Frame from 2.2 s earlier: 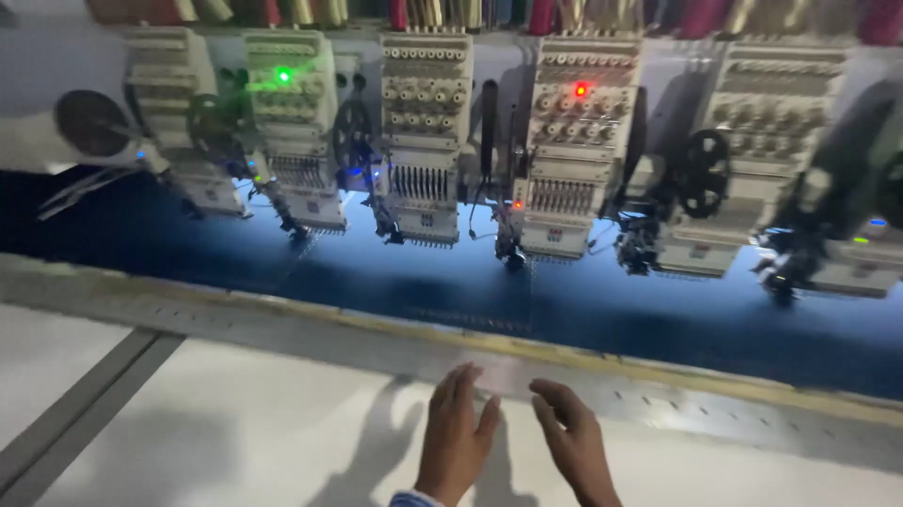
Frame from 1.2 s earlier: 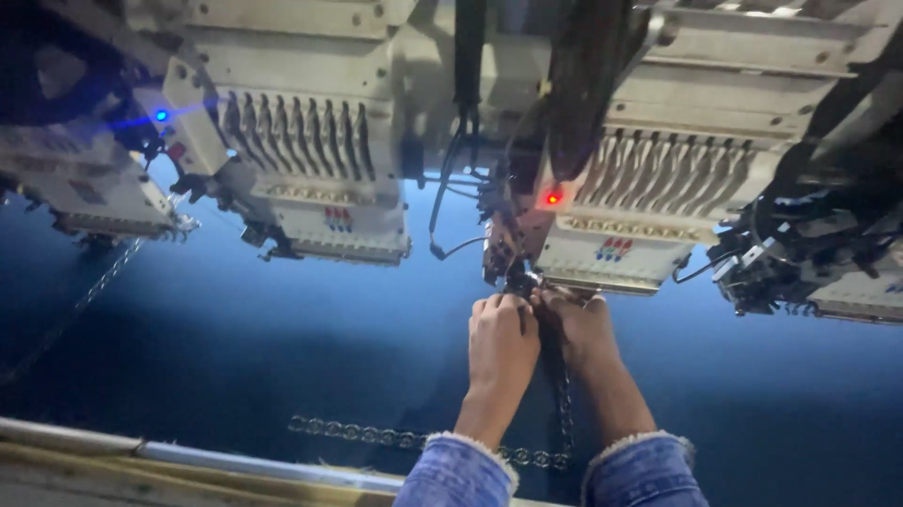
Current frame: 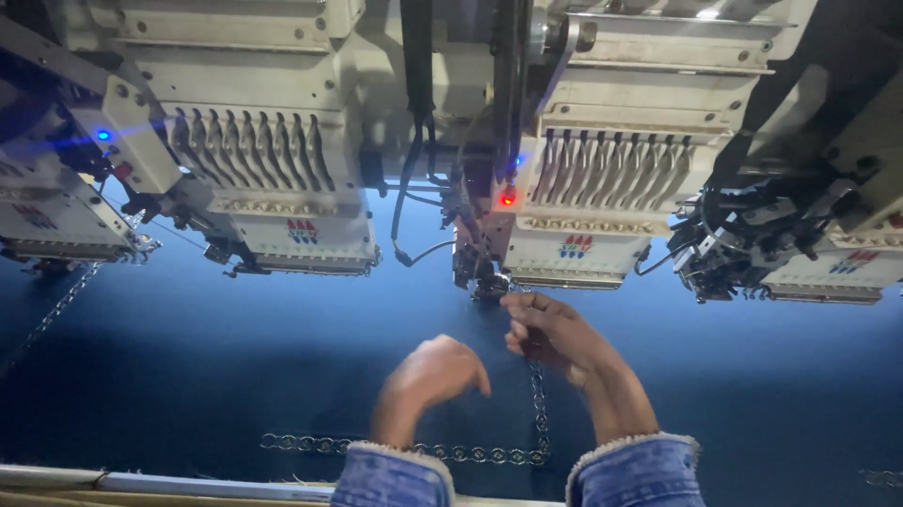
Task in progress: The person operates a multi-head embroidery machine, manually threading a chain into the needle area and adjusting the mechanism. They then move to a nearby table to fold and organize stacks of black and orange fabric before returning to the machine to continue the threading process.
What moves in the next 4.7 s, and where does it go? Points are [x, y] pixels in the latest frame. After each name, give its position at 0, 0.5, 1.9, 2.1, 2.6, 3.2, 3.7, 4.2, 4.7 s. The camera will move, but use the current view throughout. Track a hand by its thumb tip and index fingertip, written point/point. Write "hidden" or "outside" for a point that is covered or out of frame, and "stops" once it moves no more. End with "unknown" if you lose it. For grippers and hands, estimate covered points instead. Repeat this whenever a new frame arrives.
thin embroidery thread: [502, 303] [496, 329] [480, 287] [532, 264] [478, 311] [512, 341] [517, 333] [532, 333] [507, 329]
left hand: [471, 367]/[495, 384] [473, 332]/[498, 321] [464, 298]/[474, 296] [459, 316]/[440, 301] [465, 351]/[495, 345] [486, 341]/[513, 354] [489, 338]/[507, 351] [515, 320]/[537, 315] [506, 333]/[519, 335]
right hand: [511, 308]/[504, 301] [512, 331]/[501, 352] [550, 234]/[554, 224] [541, 261]/[541, 256] [552, 204]/[549, 199] [532, 314]/[532, 346] [530, 305]/[524, 303] [534, 381]/[519, 374] [491, 354]/[497, 347]

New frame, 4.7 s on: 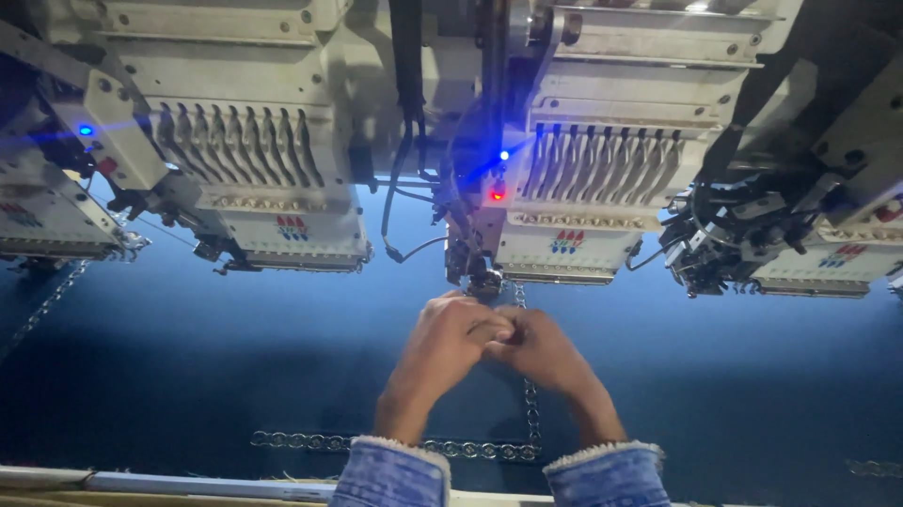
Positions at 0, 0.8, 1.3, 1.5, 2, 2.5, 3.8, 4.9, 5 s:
thin embroidery thread: [499, 321] [494, 306] [497, 305] [497, 305] [492, 302] [506, 291] [511, 316] [500, 304] [504, 304]
left hand: [498, 325]/[511, 327] [481, 303]/[493, 308] [487, 302]/[489, 306] [485, 304]/[493, 300] [461, 293]/[465, 295] [495, 320]/[482, 309] [505, 309]/[511, 307] [493, 347]/[495, 342] [493, 347]/[500, 346]
right hand: [484, 347]/[490, 340] [507, 310]/[498, 310] [506, 311]/[501, 310] [502, 306]/[501, 309] [503, 310]/[505, 308] [518, 292]/[521, 296] [497, 374]/[497, 385] [515, 299]/[506, 294] [513, 298]/[503, 292]

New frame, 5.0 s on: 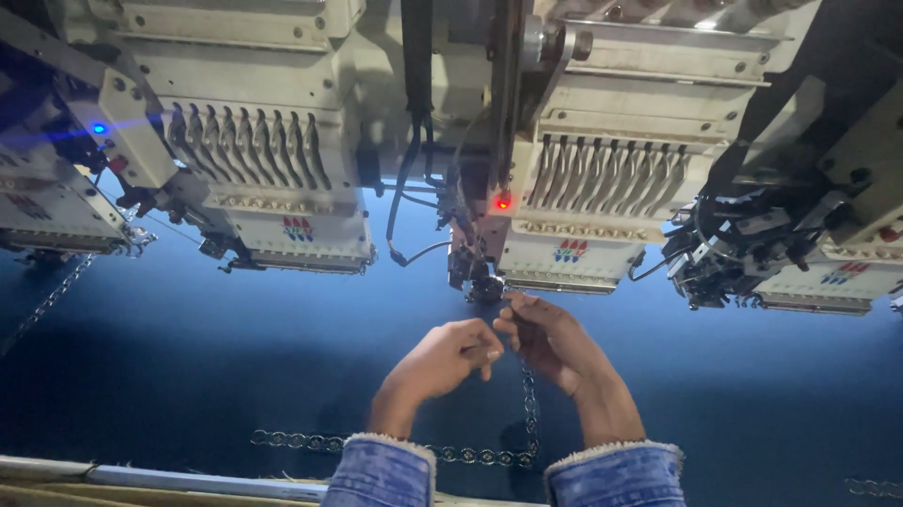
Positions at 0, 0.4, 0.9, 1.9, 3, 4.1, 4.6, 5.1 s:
thin embroidery thread: [504, 310] [505, 324] [498, 320] [474, 315] [493, 315] [489, 321] stops
left hand: [491, 353]/[498, 352] [491, 339]/[501, 350] [481, 319]/[492, 317] [468, 328]/[491, 324] [485, 309]/[479, 316] [479, 321]/[485, 320] [477, 320]/[484, 330] [477, 311]/[481, 327]
right hand: [513, 304]/[503, 297] [511, 305]/[504, 302] [502, 350]/[490, 349] [480, 303]/[498, 358] [490, 324]/[488, 326] stops

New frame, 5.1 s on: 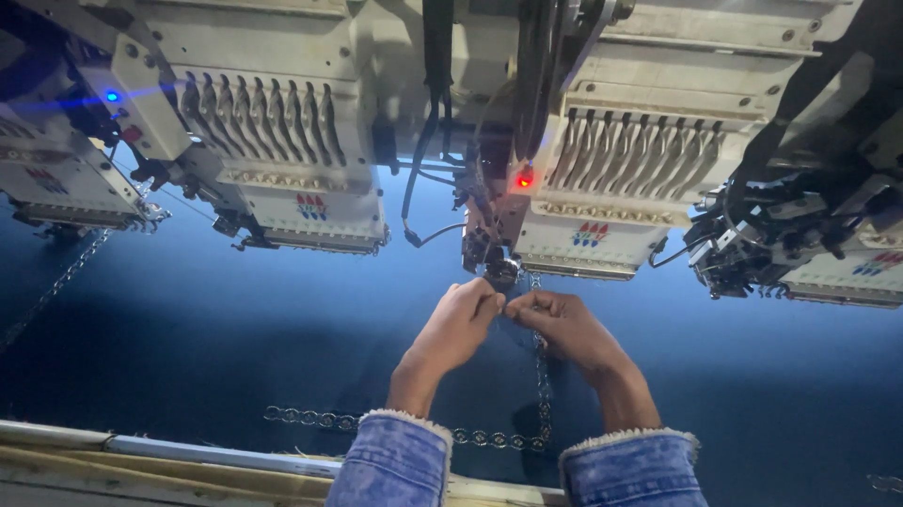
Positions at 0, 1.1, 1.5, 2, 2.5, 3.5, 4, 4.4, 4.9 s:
thin embroidery thread: [504, 306] [522, 286] [511, 288] stops
left hand: [493, 295]/[496, 311] [502, 327]/[488, 313] [488, 299]/[480, 308] [471, 293]/[474, 293] [491, 294]/[481, 296] [478, 312]/[485, 298] stops
right hand: [509, 313]/[502, 314] [533, 286]/[538, 289] stops

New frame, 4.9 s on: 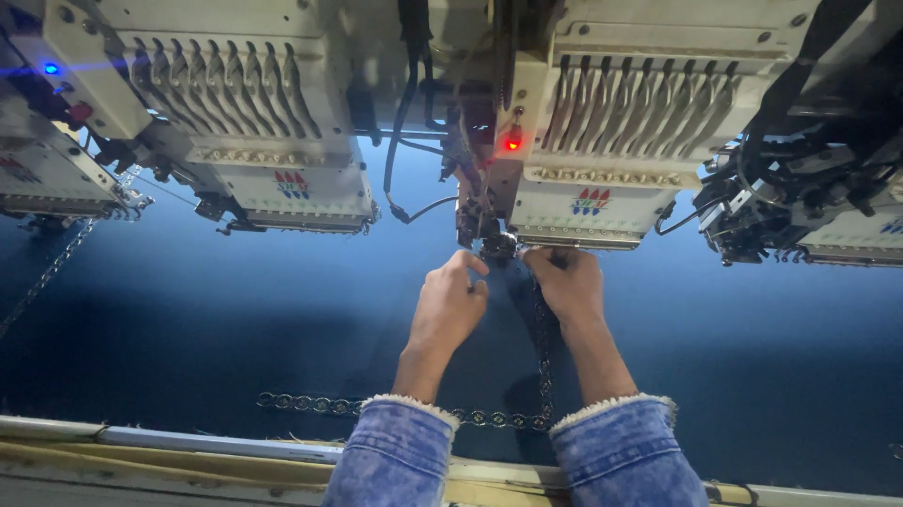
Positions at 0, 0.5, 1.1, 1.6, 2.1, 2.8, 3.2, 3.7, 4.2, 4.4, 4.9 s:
thin embroidery thread: [506, 258] [506, 258] [518, 247] [517, 248] [516, 244] [504, 251] [503, 275] [513, 293] [531, 294] stops
left hand: [474, 287]/[482, 273] [474, 287]/[483, 273] [501, 260]/[509, 237] [504, 261]/[507, 246] [511, 246]/[505, 252] [426, 265]/[421, 267] [490, 316]/[500, 311] [514, 359]/[522, 355] [514, 375]/[526, 371] stops
right hand: [533, 263]/[535, 267] [526, 255]/[530, 264] [530, 249]/[535, 263] [529, 246]/[532, 258] [530, 247]/[532, 256] [539, 272]/[527, 259] [537, 274]/[525, 263] [535, 270]/[515, 256] [535, 256]/[529, 261] [536, 256]/[522, 258] [516, 253]/[519, 252]

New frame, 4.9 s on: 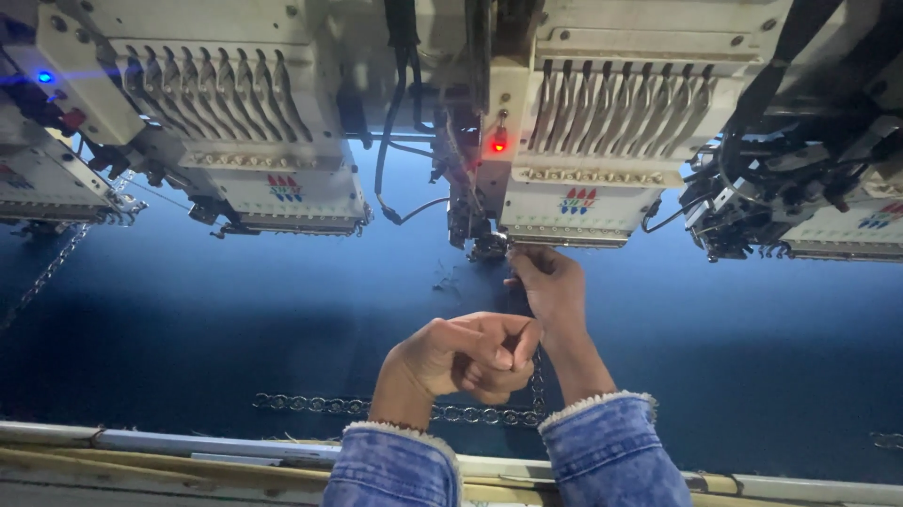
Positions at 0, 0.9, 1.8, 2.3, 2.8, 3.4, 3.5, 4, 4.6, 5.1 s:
thin embroidery thread: [519, 289] [523, 326] hidden hidden hidden hidden hidden hidden hidden hidden
left hand: [506, 369]/[521, 367] [527, 390]/[524, 389] [404, 260]/[405, 252] [449, 335]/[462, 331] unknown
right hand: [508, 253]/[511, 252] [525, 272]/[521, 288] [530, 254]/[513, 259] [515, 344]/[501, 286] unknown

